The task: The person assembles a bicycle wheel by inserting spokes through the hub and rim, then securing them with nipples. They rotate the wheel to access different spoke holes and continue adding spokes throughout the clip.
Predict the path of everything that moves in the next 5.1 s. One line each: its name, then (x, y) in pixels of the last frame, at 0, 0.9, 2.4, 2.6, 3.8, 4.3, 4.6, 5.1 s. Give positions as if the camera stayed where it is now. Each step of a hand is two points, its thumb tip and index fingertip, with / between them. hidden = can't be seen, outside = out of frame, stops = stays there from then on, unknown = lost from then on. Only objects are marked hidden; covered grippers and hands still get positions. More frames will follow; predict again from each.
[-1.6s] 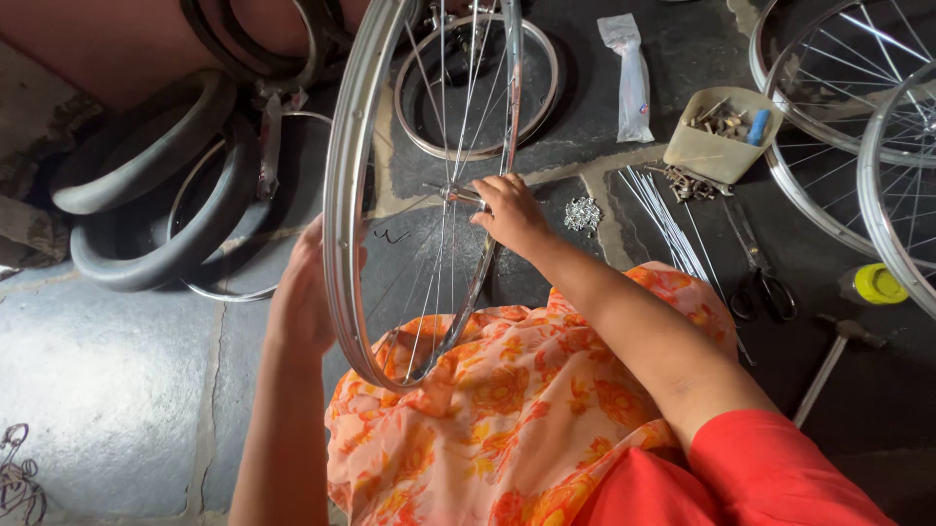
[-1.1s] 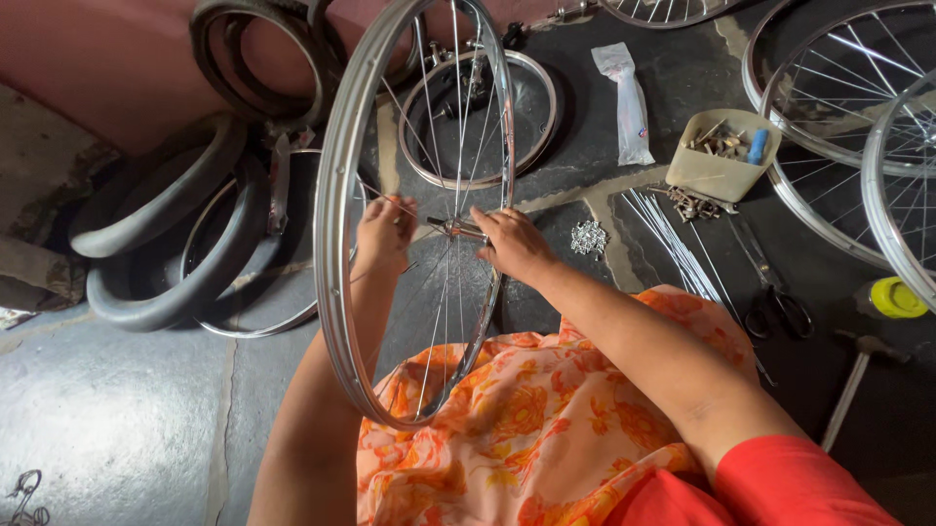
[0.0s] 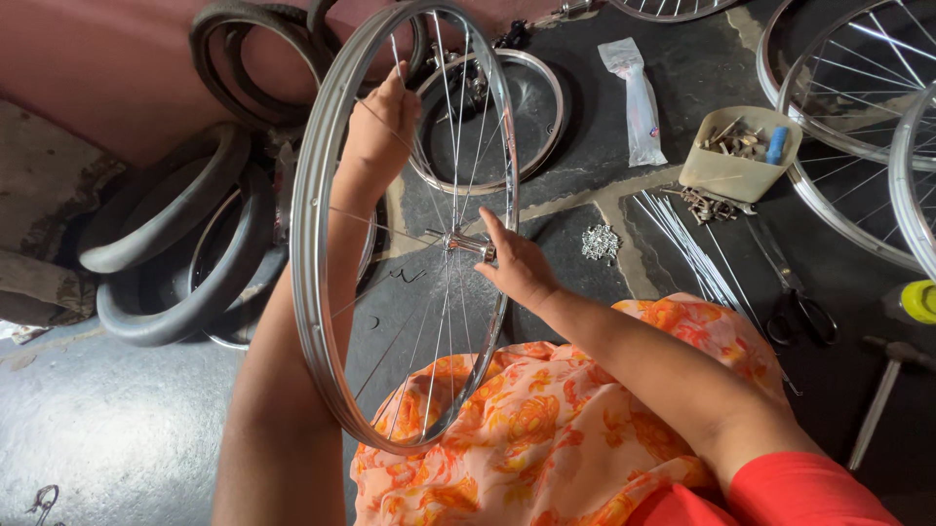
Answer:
partly spoked silver bicycle wheel: (409, 228) (416, 219) (419, 247) (415, 241) (432, 215) (473, 229) (474, 214) (472, 213)
small metal spoke nipple: hidden hidden hidden (615, 266) (555, 303) hidden hidden hidden
left hand: (412, 93)/(406, 69) (359, 191)/(379, 169) (359, 321)/(353, 282) (353, 334)/(365, 276) (452, 232)/(442, 210) (518, 291)/(544, 263) (560, 252)/(568, 249) (529, 267)/(537, 266)
right hand: (476, 268)/(484, 208) (476, 247)/(469, 225) (607, 229)/(602, 223) (616, 270)/(611, 265) (562, 299)/(558, 294) (573, 406)/(566, 401) (576, 406)/(569, 401) (587, 414)/(580, 408)

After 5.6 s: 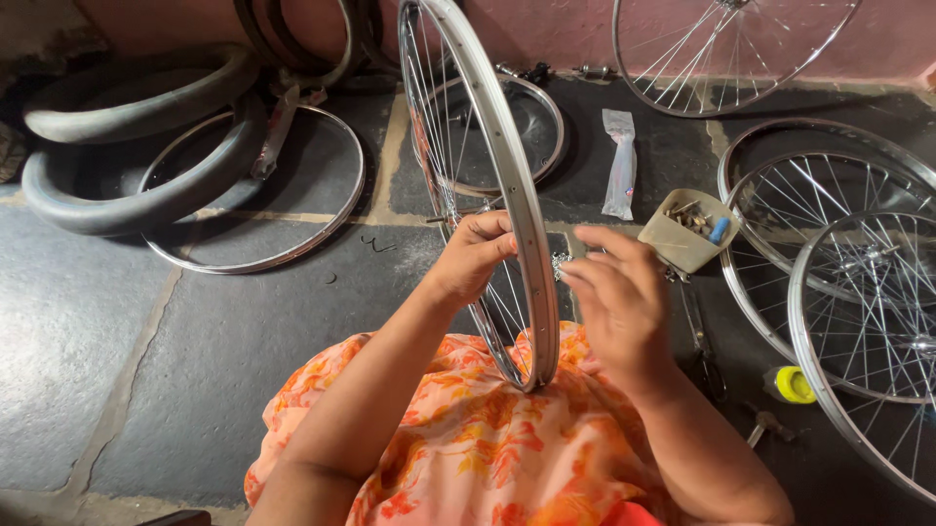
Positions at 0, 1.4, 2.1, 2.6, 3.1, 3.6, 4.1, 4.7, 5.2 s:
small metal spoke nipple: (560, 264) (524, 238) hidden hidden hidden hidden hidden hidden hidden
left hand: (518, 241)/(530, 238) (512, 247)/(531, 236) (525, 242)/(545, 235) (524, 247)/(543, 240) (514, 254)/(526, 244) (513, 254)/(523, 249) (510, 254)/(520, 250) (511, 253)/(519, 245) (501, 237)/(512, 224)
right hand: (568, 275)/(567, 262) (530, 263)/(523, 246) (554, 280)/(566, 239) (552, 283)/(561, 242) (530, 354)/(561, 306) (526, 359)/(552, 315) stops

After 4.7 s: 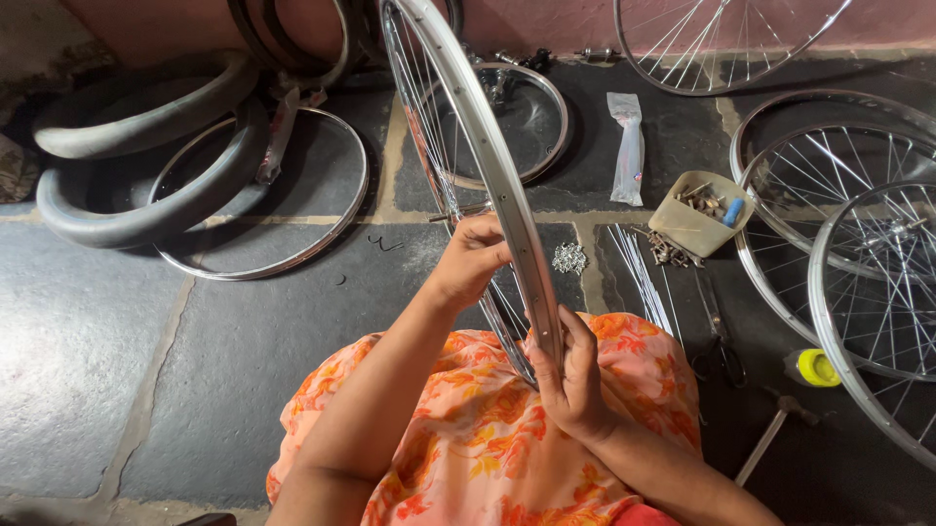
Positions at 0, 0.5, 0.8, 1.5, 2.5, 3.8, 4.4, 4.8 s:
partly spoked silver bicycle wheel: (471, 190) (476, 188) (476, 188) (426, 190) (402, 175) (403, 177) (392, 176) (396, 181)
left hand: (518, 248)/(525, 240) (507, 232)/(517, 219) (506, 199)/(511, 192) (405, 249)/(388, 167) (347, 285)/(318, 204) (350, 296)/(315, 213) (337, 300)/(305, 220) (335, 307)/(309, 227)
right hand: (538, 353)/(559, 310) (538, 350)/(562, 306) (539, 351)/(563, 309) (516, 303)/(511, 288) (662, 331)/(671, 330) (693, 398)/(699, 384) (698, 438)/(706, 436) (677, 358)/(679, 362)

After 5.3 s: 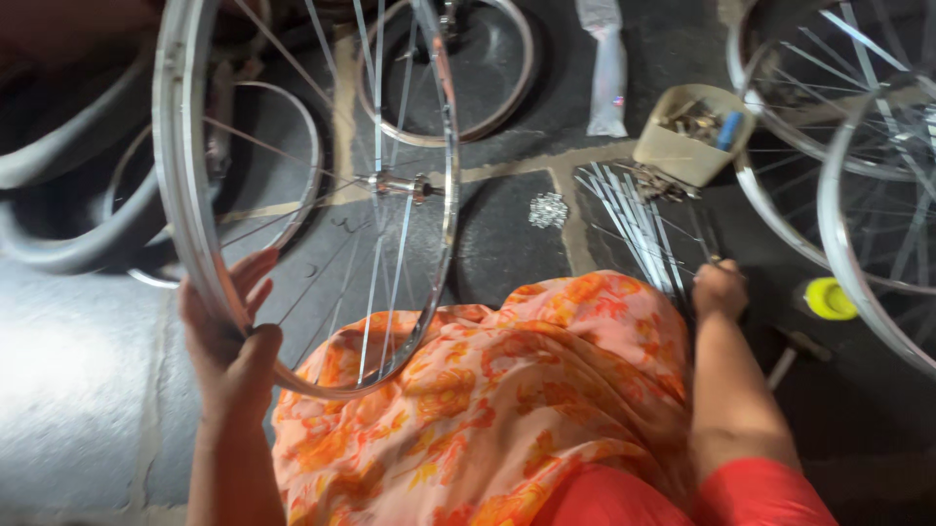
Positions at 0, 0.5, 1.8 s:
thin metal spoke: (699, 234) (613, 221) (490, 211)
left hand: (267, 337)/(213, 254) (201, 269)/(151, 180) (183, 259)/(139, 174)
right hand: (701, 262)/(711, 261) (641, 263)/(632, 249) (552, 243)/(538, 229)

